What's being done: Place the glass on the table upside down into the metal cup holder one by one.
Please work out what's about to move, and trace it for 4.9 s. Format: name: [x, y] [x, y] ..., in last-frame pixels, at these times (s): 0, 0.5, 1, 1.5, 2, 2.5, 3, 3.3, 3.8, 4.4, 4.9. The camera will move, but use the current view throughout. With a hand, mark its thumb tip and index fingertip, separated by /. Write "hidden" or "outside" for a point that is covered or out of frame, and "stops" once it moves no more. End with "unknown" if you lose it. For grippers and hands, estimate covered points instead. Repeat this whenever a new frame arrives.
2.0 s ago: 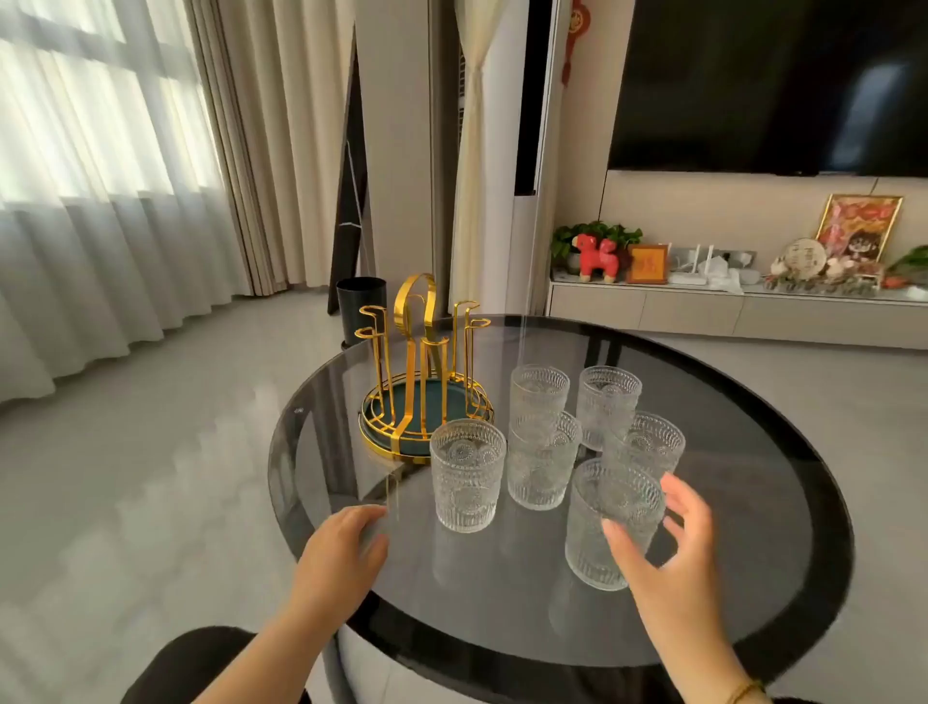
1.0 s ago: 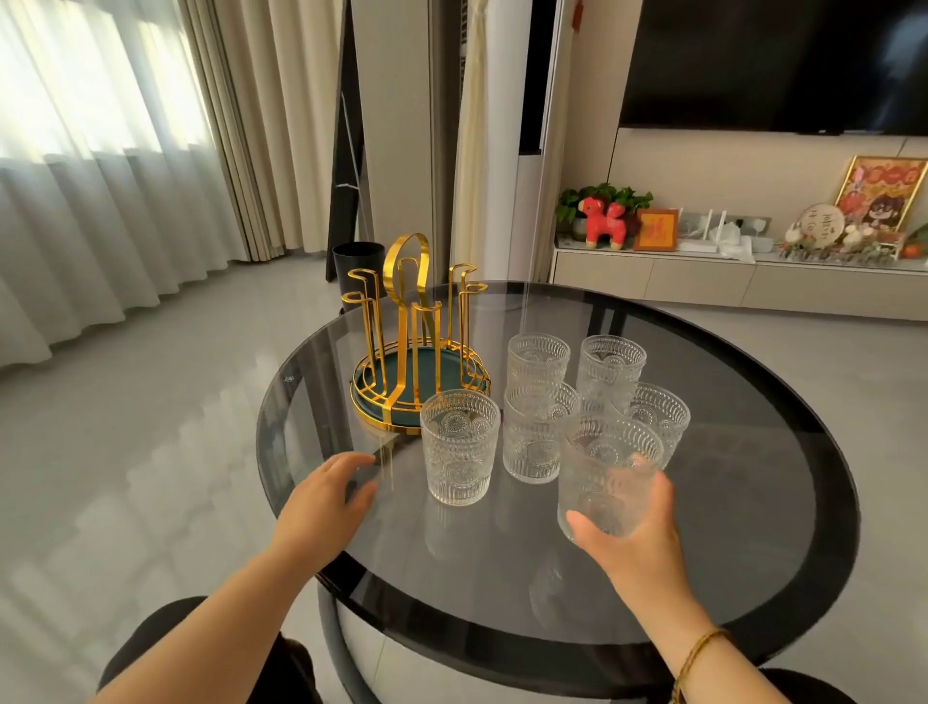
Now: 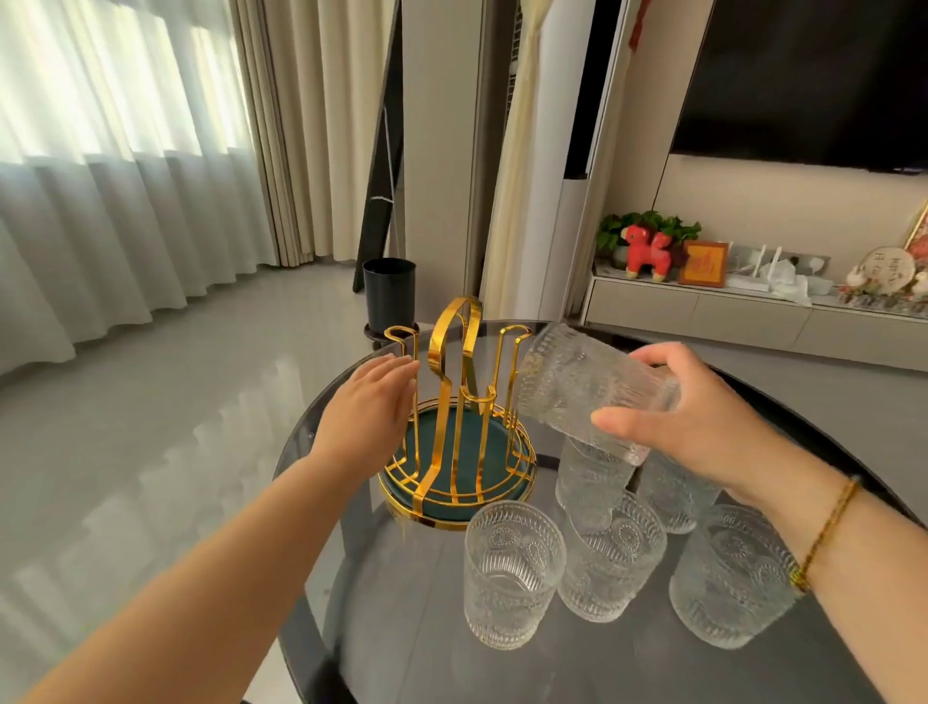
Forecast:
clear ribbed glass: [594, 392] [493, 380] [474, 428] stops
clear ribbed glass: [512, 575] [512, 575] [512, 575] [512, 575] [512, 575] [512, 575] [508, 563] [507, 578] [611, 440] [605, 349] [544, 365]
left hand: [413, 377]/[417, 356] [400, 387]/[417, 357] [412, 391]/[417, 355] [421, 394]/[417, 352] [407, 491]/[393, 420] [411, 576]/[404, 524] [411, 576]/[404, 524] [412, 576]/[403, 517] [437, 533]/[428, 471] [431, 528]/[424, 469] [430, 526]/[423, 466]
right hand: [585, 415]/[614, 356] [475, 384]/[497, 303] [446, 425]/[463, 351] [437, 423]/[459, 351] [516, 558]/[543, 489] [469, 649]/[535, 556] [455, 611]/[524, 547] [455, 636]/[515, 557] [585, 476]/[623, 410] [590, 352]/[637, 290] [519, 368]/[542, 297]

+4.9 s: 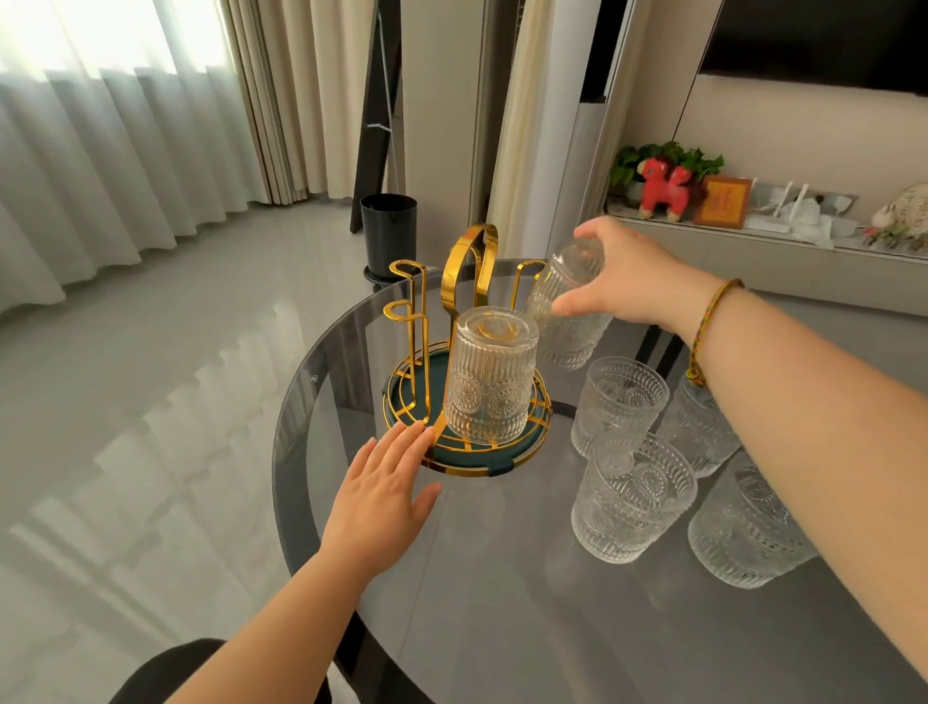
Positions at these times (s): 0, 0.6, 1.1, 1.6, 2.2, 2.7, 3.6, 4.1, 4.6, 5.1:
clear ribbed glass: [570, 302] [557, 343] stops
clear ribbed glass: [631, 499] [631, 499] [631, 499] [631, 499] [631, 502] [629, 498] [682, 315] [612, 212] [539, 259] [531, 282]
left hand: [444, 471]/[435, 410] [444, 471]/[434, 409] [446, 471]/[433, 410] [490, 549]/[484, 481] [491, 554]/[482, 500] [487, 544]/[477, 487] [450, 467]/[437, 413] [442, 452]/[427, 403] [435, 440]/[424, 396] [434, 441]/[423, 396]
right hand: [544, 304]/[570, 225] [526, 335]/[537, 271] [537, 327]/[558, 269] [674, 485]/[731, 461] [576, 541]/[681, 471] [581, 532]/[645, 475] [675, 322]/[731, 292] [602, 194]/[646, 154] [522, 249]/[547, 195] [508, 280]/[526, 242]

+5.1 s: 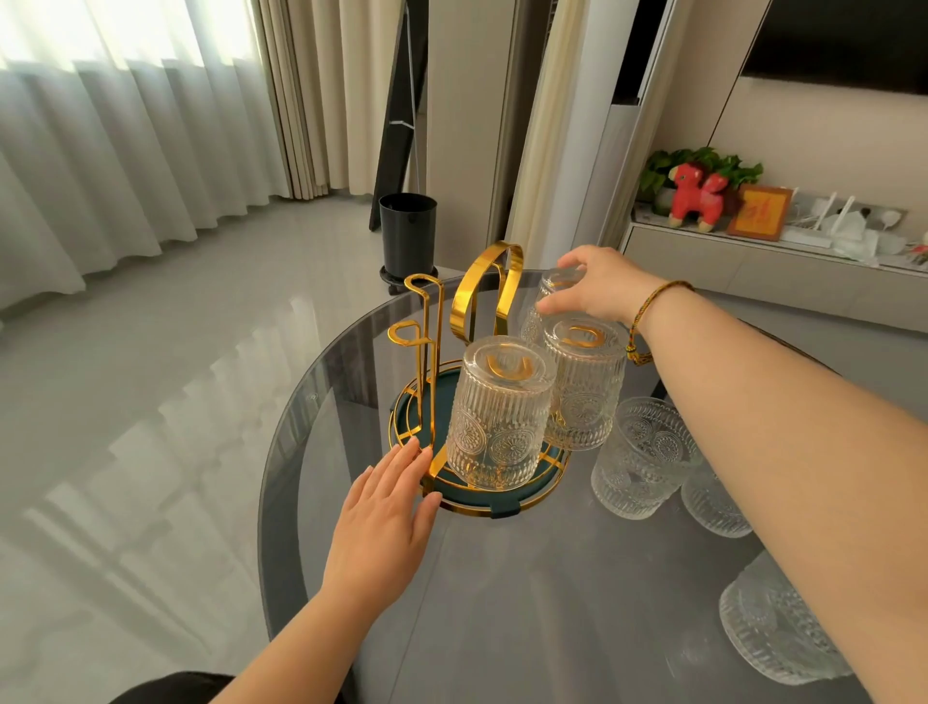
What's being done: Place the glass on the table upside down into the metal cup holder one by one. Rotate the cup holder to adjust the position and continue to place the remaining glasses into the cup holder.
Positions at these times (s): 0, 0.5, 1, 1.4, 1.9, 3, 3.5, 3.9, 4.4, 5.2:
clear ribbed glass: [554, 305] [558, 306] [557, 304] [396, 339] stops
clear ribbed glass: [783, 621] [783, 621] [783, 621] [783, 621] [783, 621] [783, 621] [783, 621] [783, 621] [814, 594] [667, 487]
gold metal cup holder with green tray: [480, 389] [480, 389] [480, 389] [478, 391] [463, 397] [473, 394] stops
left hand: [438, 483]/[428, 430] [439, 483]/[429, 429] [439, 481]/[428, 429] [436, 488]/[428, 435] [352, 490]/[353, 440] [403, 548]/[423, 457] [496, 604]/[482, 506] [498, 602]/[502, 544] [489, 592]/[498, 545] [428, 530]/[423, 463]
right hand: [530, 305]/[551, 262] [534, 293]/[556, 264] [553, 274]/[563, 259] [450, 237]/[506, 270] [461, 281]/[484, 299] [525, 270]/[499, 244] [670, 533]/[658, 488] [762, 685]/[913, 655] [733, 610]/[849, 595] [652, 542]/[705, 459]

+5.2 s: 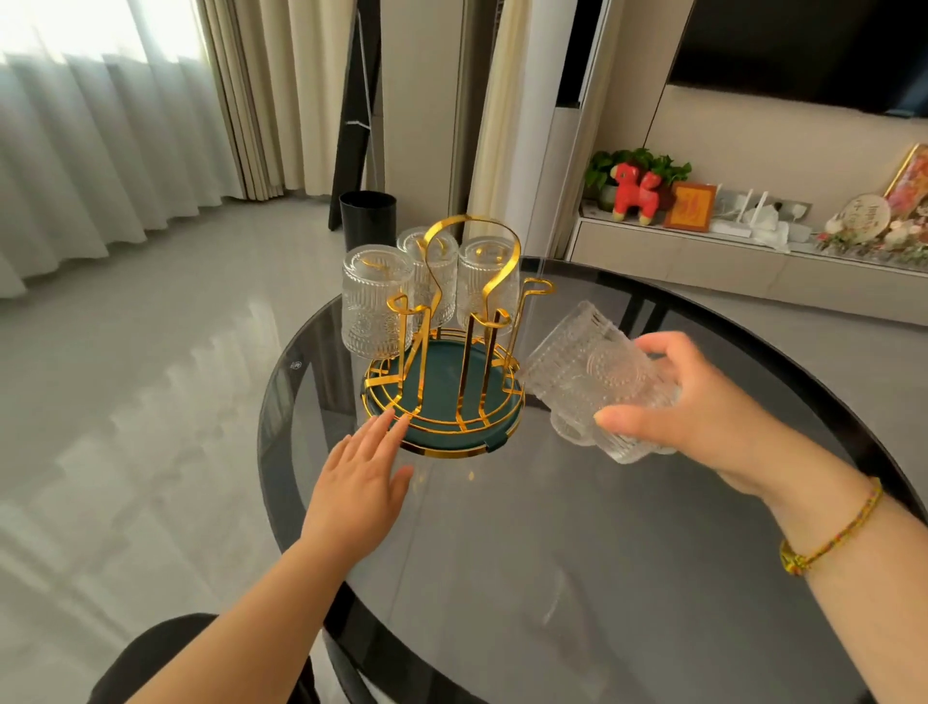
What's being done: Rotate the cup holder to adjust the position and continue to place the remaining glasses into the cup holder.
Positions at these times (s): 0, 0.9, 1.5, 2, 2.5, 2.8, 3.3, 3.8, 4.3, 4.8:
clear ribbed glass: [599, 380] [413, 264] [410, 343] stops
clear ribbed glass: [576, 421] [576, 421] [576, 421] [576, 421] [576, 421] [576, 421] [594, 391] [587, 391] [599, 370] [600, 318]
left hand: [413, 456]/[405, 402] [389, 439]/[383, 390] [378, 440]/[381, 388] [381, 442]/[381, 390] [430, 482]/[429, 438] [435, 484]/[431, 446] [434, 481]/[431, 448] [435, 479]/[430, 446] [425, 473]/[417, 441] [384, 470]/[378, 440]
right hand: [588, 416]/[622, 351] [385, 259]/[387, 173] [380, 336]/[382, 267] [382, 330]/[389, 260] [556, 376]/[563, 322] [584, 448]/[617, 416] [553, 418]/[626, 384] [548, 409]/[605, 382] [586, 389]/[621, 345] [593, 321]/[638, 259]

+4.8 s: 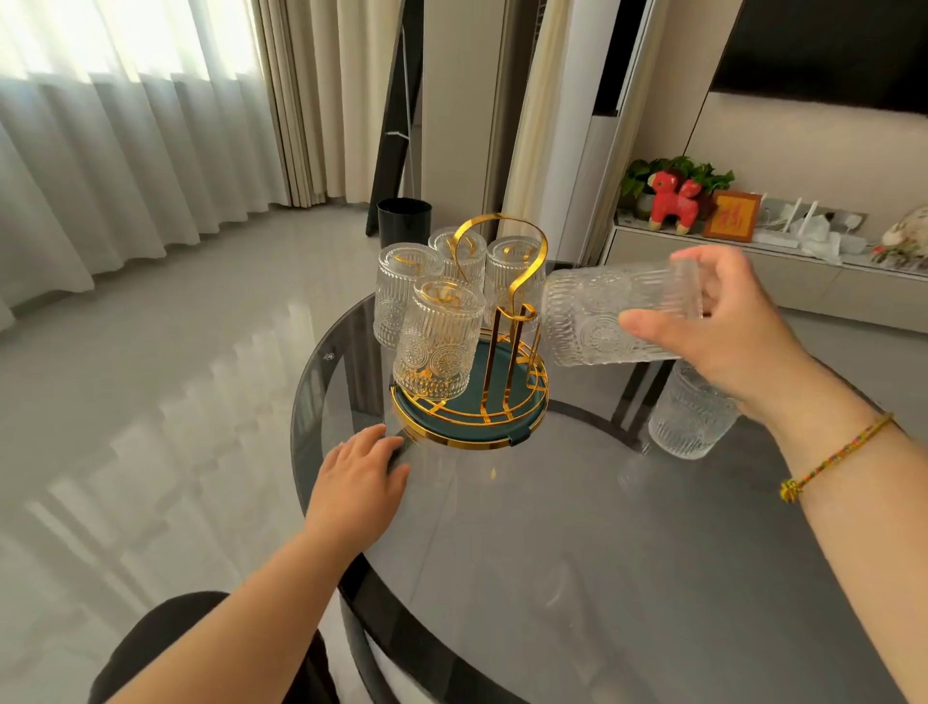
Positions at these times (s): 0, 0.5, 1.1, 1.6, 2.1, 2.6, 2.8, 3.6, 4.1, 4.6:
clear ribbed glass: [621, 312] [538, 293] [513, 343] stops
clear ribbed glass: [695, 412] [695, 412] [695, 412] [695, 412] [695, 412] [674, 392] [668, 386] [639, 337] [634, 277] [579, 287]
left hand: [407, 456]/[402, 428] [413, 454]/[404, 427] [416, 452]/[406, 427] [420, 458]/[411, 433] [443, 470]/[427, 439] [444, 469]/[428, 436] stops
right hand: [612, 313]/[660, 254] [515, 290]/[530, 214] [483, 334]/[484, 274] [516, 342]/[531, 265] [666, 432]/[724, 408] [621, 414]/[707, 384] [616, 410]/[702, 385] [629, 361]/[667, 330] [628, 271]/[679, 214] [554, 274]/[580, 218]

